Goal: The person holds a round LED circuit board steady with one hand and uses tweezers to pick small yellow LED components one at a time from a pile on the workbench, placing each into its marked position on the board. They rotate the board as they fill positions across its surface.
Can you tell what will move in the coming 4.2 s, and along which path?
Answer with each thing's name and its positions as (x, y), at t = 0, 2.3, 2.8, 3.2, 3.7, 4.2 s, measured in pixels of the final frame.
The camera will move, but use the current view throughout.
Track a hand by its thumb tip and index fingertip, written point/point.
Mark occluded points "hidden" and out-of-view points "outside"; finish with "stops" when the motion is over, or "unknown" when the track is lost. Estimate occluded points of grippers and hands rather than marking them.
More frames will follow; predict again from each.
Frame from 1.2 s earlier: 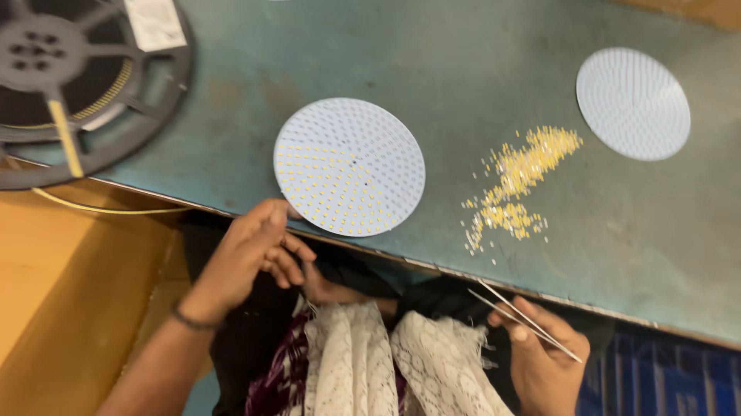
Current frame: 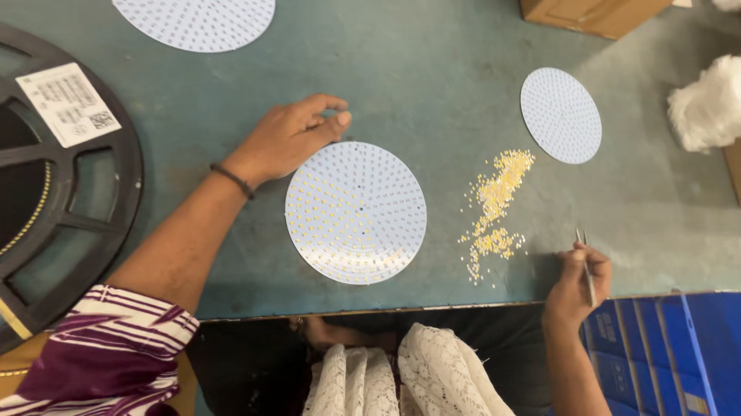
metal tweezers: (587, 270) hidden (496, 267) (575, 200) (540, 144) (584, 189)
pile of small yellow LED chips: (497, 206) hidden (511, 184) (506, 177) (515, 182) (512, 207)

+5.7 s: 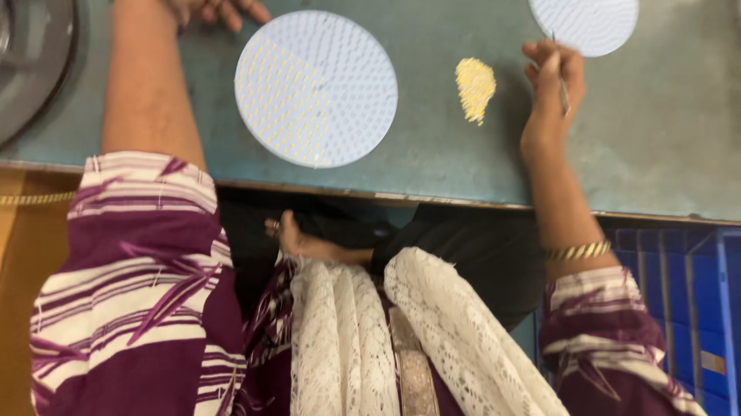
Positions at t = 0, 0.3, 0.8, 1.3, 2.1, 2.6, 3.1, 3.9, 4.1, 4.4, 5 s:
metal tweezers: (560, 79) (452, 192) (537, 119) (552, 165) (494, 208) (499, 143) (475, 244) (451, 222) (399, 234) (402, 228) (445, 233)
round LED circuit board, partly filled: (316, 88) (316, 88) (316, 88) (316, 88) (316, 88) (294, 74) (306, 93) stops
pile of small yellow LED chips: (475, 88) (475, 88) (476, 72) (469, 92) (469, 92) (477, 82) (471, 92) stops
left hand: outside outside (251, 1)/(285, 21) (287, 10)/outside (362, 47)/(362, 15) outside (237, 0)/(267, 28) outside/(306, 0) outside outside/(318, 2) outside/(308, 9)
right hand: (552, 64)/(538, 55) (440, 197)/(423, 178) (518, 89)/(499, 80) (537, 141)/(525, 124) (508, 205)/(473, 178) (536, 149)/(490, 124) (457, 236)/(464, 226) (430, 206)/(443, 208) (386, 219)/(397, 214) (385, 212)/(398, 212) (431, 215)/(439, 212)

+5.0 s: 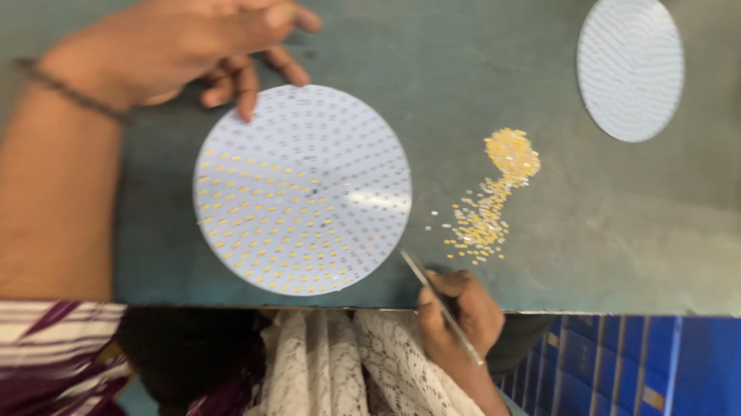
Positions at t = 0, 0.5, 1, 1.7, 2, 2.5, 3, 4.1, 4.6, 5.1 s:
metal tweezers: (442, 307) (467, 304) (439, 314) (405, 324) (471, 321) (462, 314) (388, 322) (467, 300) (468, 298) (457, 306)
left hand: (282, 17)/(307, 29) (260, 14)/(285, 25) (280, 19)/(306, 25) (285, 21)/(311, 26) (252, 9)/(285, 26) (246, 10)/(277, 22) (284, 23)/(295, 56) (251, 12)/(277, 22) (260, 16)/(280, 22) (269, 20)/(289, 25)
right hand: (428, 284)/(438, 281) (453, 283)/(467, 285) (419, 288)/(432, 293) (391, 295)/(405, 296) (456, 297)/(471, 306) (448, 296)/(464, 301) (376, 304)/(386, 302) (452, 278)/(469, 282) (454, 279)/(467, 280) (437, 285)/(451, 290)

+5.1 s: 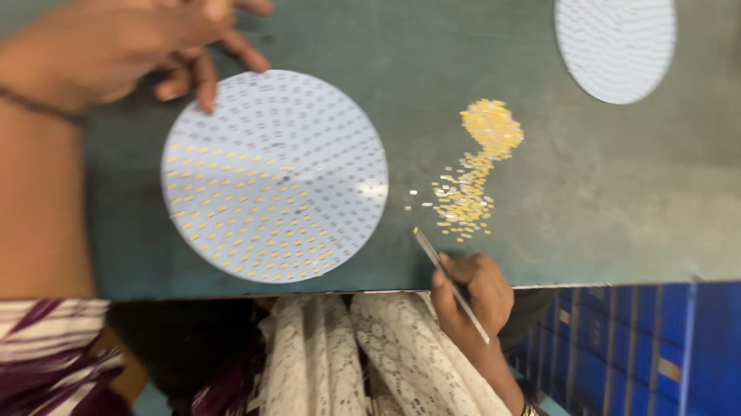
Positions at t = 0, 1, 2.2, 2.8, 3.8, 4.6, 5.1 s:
metal tweezers: (453, 287) (479, 294) (478, 288) (400, 300) (469, 282) (473, 283) (479, 283)
left hand: (228, 8)/(256, 14) (204, 1)/(238, 11) (218, 10)/(247, 14) (245, 14)/(260, 40) (200, 3)/(238, 11) (226, 7)/(253, 14) (230, 9)/(251, 14)
right hand: (431, 267)/(445, 271) (460, 270)/(474, 275) (458, 267)/(472, 273) (381, 280)/(393, 282) (454, 266)/(467, 268) (458, 263)/(472, 268) (462, 262)/(473, 264)

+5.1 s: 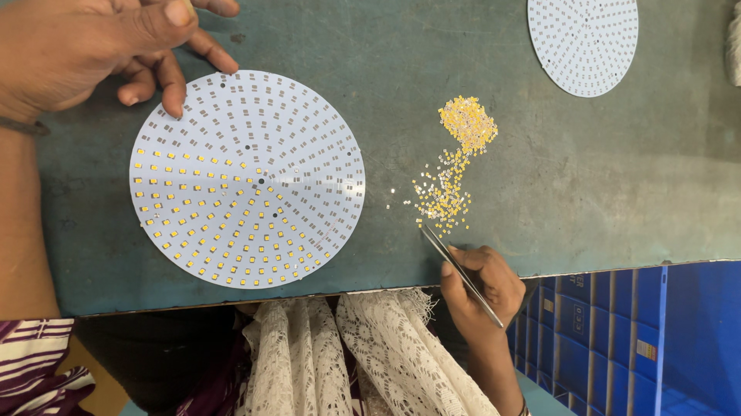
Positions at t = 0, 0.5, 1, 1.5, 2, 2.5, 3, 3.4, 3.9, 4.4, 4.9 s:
metal tweezers: (463, 277) (403, 284) (446, 278) (458, 269) (454, 275) (461, 279) (426, 269) (423, 267) (452, 234) (451, 240) (393, 303)
left hand: (195, 8)/(220, 13) (207, 8)/(234, 20) (206, 6)/(230, 10) (202, 11)/(223, 16) (197, 10)/(219, 12) (197, 11)/(217, 13) (213, 14)/(240, 18) (214, 18)/(243, 14) (217, 48)/(246, 46) (232, 48)/(260, 40) (257, 28)/(273, 33)
right hand: (446, 257)/(456, 258) (383, 272)/(400, 272) (424, 258)/(438, 260) (444, 251)/(457, 252) (437, 258)/(452, 260) (440, 261)/(456, 266) (402, 262)/(415, 258) (404, 256)/(413, 249) (435, 218)/(444, 214) (430, 225)/(441, 225) (373, 282)/(390, 285)

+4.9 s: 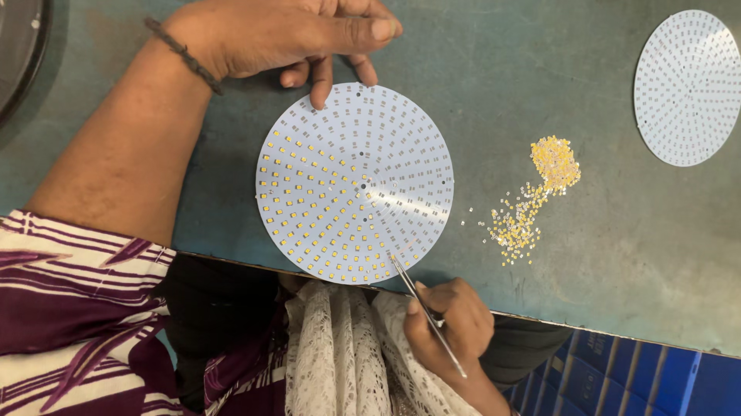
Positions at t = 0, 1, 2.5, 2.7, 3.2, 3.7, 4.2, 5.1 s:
metal tweezers: (427, 315) (497, 316) (502, 324) (495, 317) (498, 318) (502, 314) (492, 314) (419, 296)
left hand: (388, 33)/(386, 39) (314, 18)/(336, 24) (314, 13)/(336, 24) (306, 11)/(330, 20) (312, 15)/(336, 21) (333, 22)/(352, 27) (366, 52)/(386, 48) (375, 73)/(394, 65)
right hand: (411, 291)/(428, 297) (484, 294)/(500, 303) (495, 298)/(507, 308) (485, 294)/(500, 304) (486, 294)/(499, 301) (490, 293)/(501, 300) (474, 289)/(485, 297) (402, 275)/(419, 274)

